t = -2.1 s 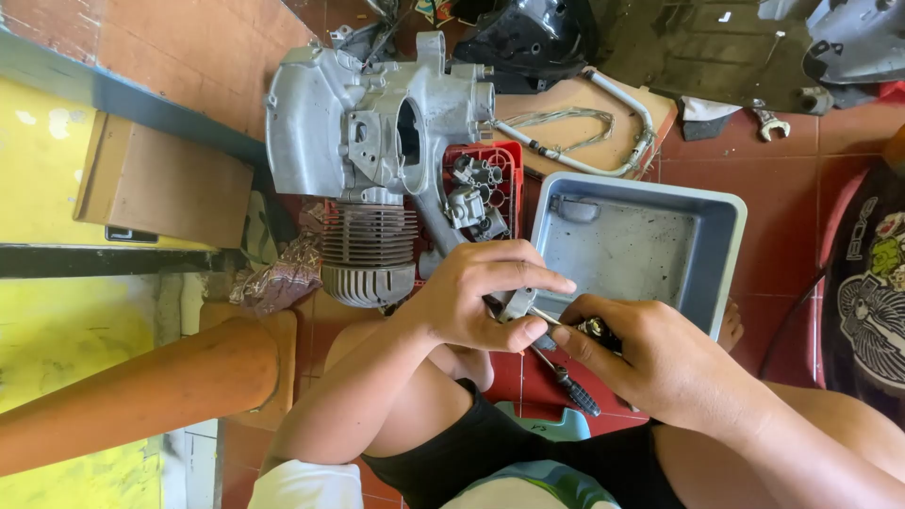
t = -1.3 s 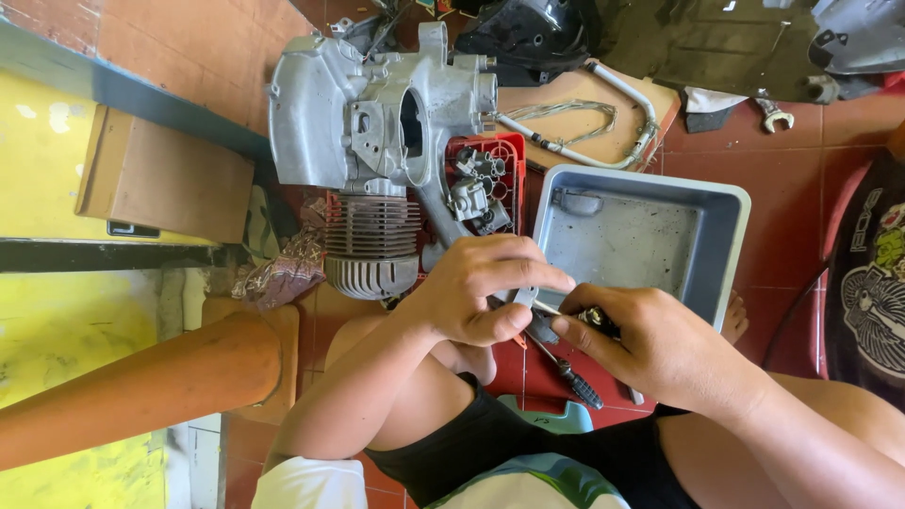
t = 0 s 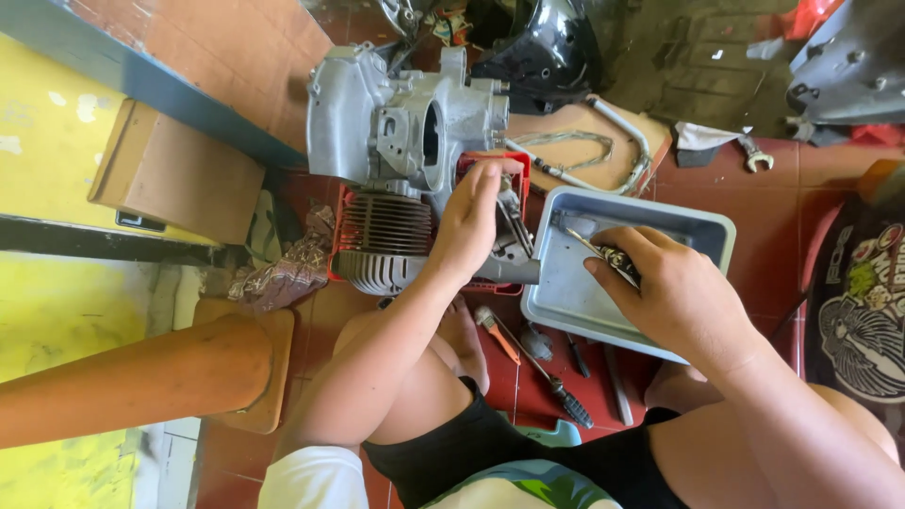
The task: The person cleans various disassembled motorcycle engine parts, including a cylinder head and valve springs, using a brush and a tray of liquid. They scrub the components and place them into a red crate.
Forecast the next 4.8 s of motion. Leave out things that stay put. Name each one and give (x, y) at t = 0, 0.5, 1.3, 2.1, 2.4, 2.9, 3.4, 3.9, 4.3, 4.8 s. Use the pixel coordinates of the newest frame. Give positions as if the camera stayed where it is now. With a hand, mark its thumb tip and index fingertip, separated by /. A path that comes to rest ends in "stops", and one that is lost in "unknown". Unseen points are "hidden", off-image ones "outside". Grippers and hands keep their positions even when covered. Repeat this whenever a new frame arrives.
folding multi-tool with screwdriver bit: (617, 262) (599, 247) (573, 256) (581, 249) (559, 255) (586, 267) (582, 295) (594, 301) (593, 309) (585, 304)
grey metal gear selector housing: (509, 219) (503, 201) (497, 209) (480, 195) (481, 199) (494, 252) (502, 275) (508, 276) (518, 269) (517, 272)
left hand: (492, 170)/(521, 170) (471, 161)/(486, 173) (474, 168)/(488, 171) (464, 164)/(463, 161) (464, 161)/(466, 163) (492, 216)/(492, 198) (498, 247)/(531, 238) (515, 248)/(529, 248) (539, 281)/(531, 263) (547, 275)/(523, 264)
right hand: (599, 269)/(604, 241) (580, 257)/(589, 191) (557, 266)/(560, 206) (571, 262)/(566, 210) (554, 270)/(550, 220) (572, 283)/(572, 246) (574, 308)/(567, 278) (583, 318)/(575, 283) (583, 322)/(596, 337) (583, 310)/(610, 300)

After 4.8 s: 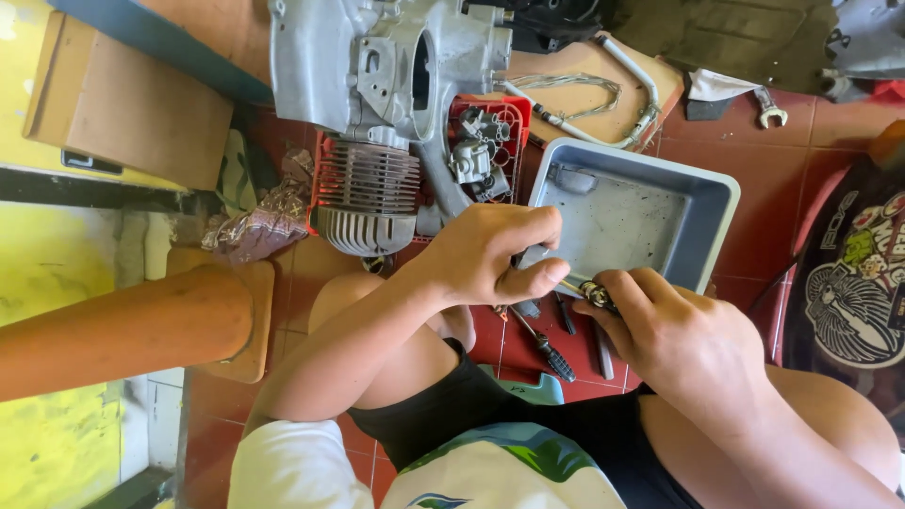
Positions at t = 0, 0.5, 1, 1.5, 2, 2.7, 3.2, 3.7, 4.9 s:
folding multi-tool with screwdriver bit: (597, 294) (606, 292) (607, 281) (602, 284) (705, 237) (628, 234) (567, 317) (543, 293) (547, 301)
grey metal gear selector housing: (529, 262) (556, 256) (556, 252) (559, 259) (483, 267) (457, 298) (455, 307) (500, 266) (573, 296)
left hand: (566, 269)/(535, 251) (573, 260)/(547, 252) (576, 255)/(548, 245) (579, 261)/(551, 253) (522, 199)/(492, 212) (502, 224)/(474, 227) (493, 228)/(473, 235) (534, 250)/(523, 221) (580, 321)/(598, 280)
right hand: (593, 301)/(625, 292) (614, 296)/(617, 274) (621, 287)/(624, 269) (609, 288)/(613, 274) (660, 244)/(712, 242) (641, 252)/(649, 238) (571, 320)/(580, 306) (541, 303)/(549, 289) (611, 236)/(539, 249)

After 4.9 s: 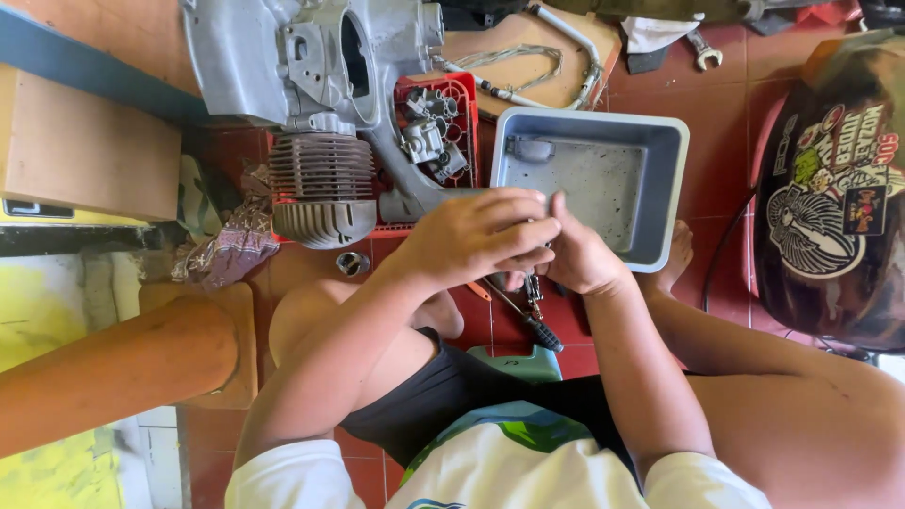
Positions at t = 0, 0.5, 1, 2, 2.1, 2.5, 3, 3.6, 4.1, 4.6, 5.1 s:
grey metal gear selector housing: (530, 252) (578, 184) (576, 175) (568, 144) (569, 143) (585, 155) stops
grey metal gear selector housing with round plate: (505, 281) (505, 281) (505, 281) (505, 281) (505, 281) (505, 281) (505, 281) (513, 272) (504, 278) (556, 204) (550, 170)
left hand: (545, 278)/(553, 232) (448, 203)/(442, 160) (462, 205)/(457, 157) (475, 235)/(478, 176) (474, 241)/(480, 181) (495, 235)/(498, 189) (497, 248)/(504, 193) (466, 273)/(473, 204) (486, 238)/(493, 181) (533, 269)/(553, 111) (549, 202)/(561, 113)
right hand: (568, 198)/(503, 224) (598, 184)/(583, 188) (573, 198)/(590, 176) (552, 184)/(577, 143) (547, 182)/(566, 142) (529, 178)/(561, 156) (522, 188)/(542, 164) (509, 290)/(498, 270) (496, 311)/(496, 259) (624, 194)/(567, 133) (599, 117)/(551, 152)

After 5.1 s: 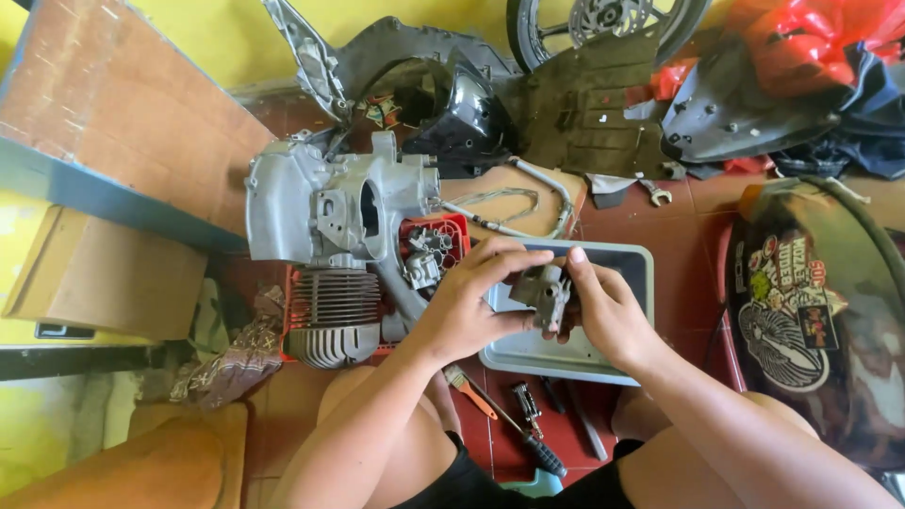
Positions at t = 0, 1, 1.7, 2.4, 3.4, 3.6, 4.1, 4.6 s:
folding multi-tool with screwdriver bit: (526, 403) (526, 403) (535, 408) (529, 382) (511, 362) (532, 304) (554, 235) (579, 221)
grey metal gear selector housing with round plate: (544, 293) (444, 294) (434, 276) (434, 270) (416, 255) (422, 259) (477, 258) (521, 262)
left hand: (546, 320)/(552, 256) (416, 253)/(450, 232) (395, 236)/(442, 215) (445, 277)/(433, 223) (437, 250)/(407, 206) (449, 254)/(422, 208) (492, 239)/(489, 215) (540, 268)/(530, 231)
right hand: (579, 252)/(542, 275) (513, 366)/(491, 318) (520, 434)/(511, 415) (526, 394)/(539, 379) (509, 369)/(504, 364) (524, 321)/(513, 309) (554, 274)/(550, 225) (605, 237)/(642, 202)

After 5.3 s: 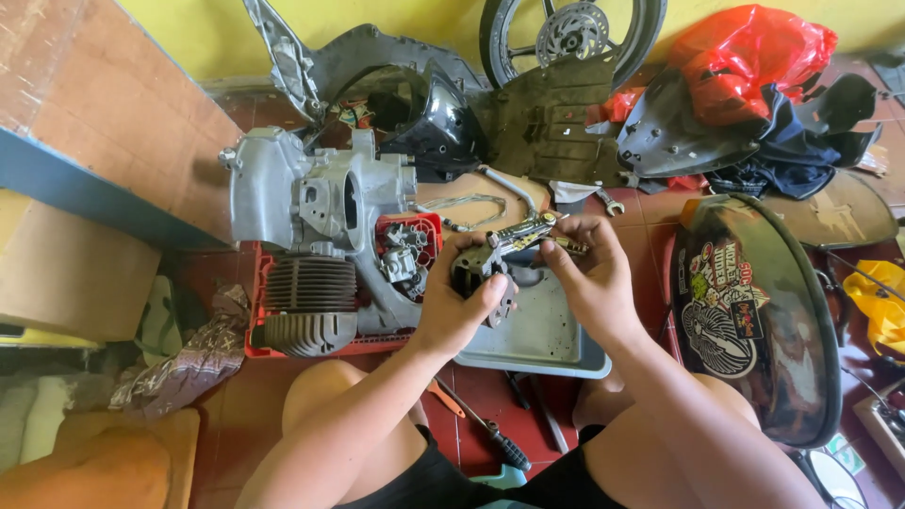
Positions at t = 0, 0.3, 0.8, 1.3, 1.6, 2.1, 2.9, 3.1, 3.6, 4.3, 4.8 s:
folding multi-tool with screwdriver bit: (529, 235) (525, 241) (539, 303) (528, 302) (533, 294) (541, 272) (543, 270) (547, 279) (545, 280) (530, 285) (524, 286)
grey metal gear selector housing with round plate: (482, 280) (477, 278) (511, 362) (516, 355) (520, 346) (528, 338) (531, 331) (530, 334) (508, 321) (483, 305) (480, 308)
left hand: (499, 280)/(488, 246) (493, 277)/(485, 246) (519, 370)/(533, 368) (524, 348)/(541, 361) (533, 349)/(544, 353) (543, 361)/(552, 334) (546, 358)/(557, 314) (547, 365)/(558, 316) (531, 358)/(539, 305) (504, 328)/(512, 278) (501, 319)/(506, 269)
right hand: (547, 246)/(559, 228) (524, 251)/(542, 211) (546, 306)/(559, 282) (540, 327)/(544, 283) (546, 311)/(549, 287) (550, 293)/(554, 277) (564, 272)/(553, 241) (564, 272)/(545, 255) (527, 290)/(538, 258) (543, 287)/(524, 267) (525, 309)/(522, 271)

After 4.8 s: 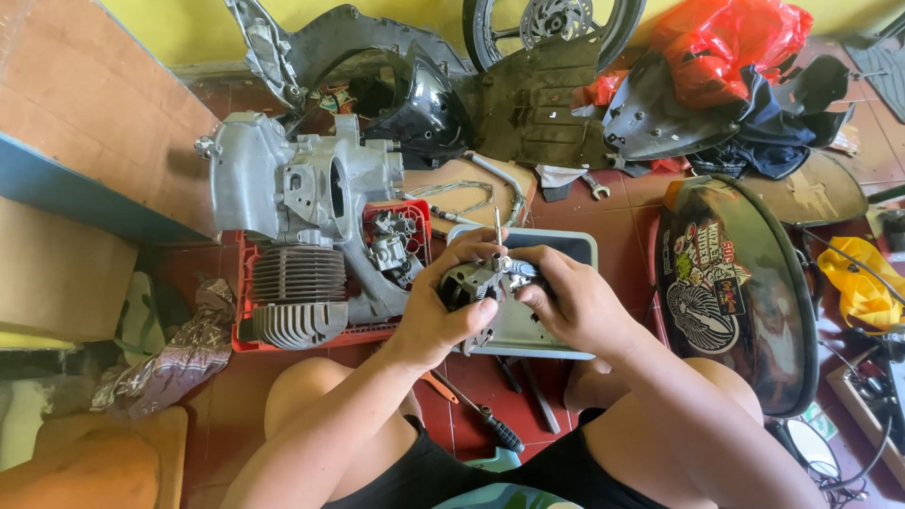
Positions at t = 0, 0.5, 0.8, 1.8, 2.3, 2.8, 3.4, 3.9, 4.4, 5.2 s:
folding multi-tool with screwdriver bit: (518, 271) (523, 276) (529, 274) (547, 269) (513, 288) (516, 276) (517, 275) (529, 267) (535, 294) (531, 310)
grey metal gear selector housing with round plate: (474, 294) (477, 300) (477, 302) (464, 283) (427, 258) (442, 250) (435, 245) (439, 245) (437, 273) (438, 280)
left hand: (495, 305)/(499, 255) (502, 321)/(505, 258) (498, 324)/(512, 249) (484, 295)/(492, 241) (416, 224)/(444, 204) (455, 236)/(459, 205) (450, 231)/(452, 206) (461, 225)/(460, 217) (407, 218)/(452, 218) (411, 228)/(451, 229)
right hand: (518, 295)/(514, 256) (521, 298)/(516, 261) (519, 307)/(516, 263) (532, 290)/(533, 275) (529, 287)/(508, 310) (519, 277)/(498, 264) (506, 284)/(500, 244) (509, 278)/(501, 237) (517, 305)/(495, 267) (517, 327)/(497, 281)

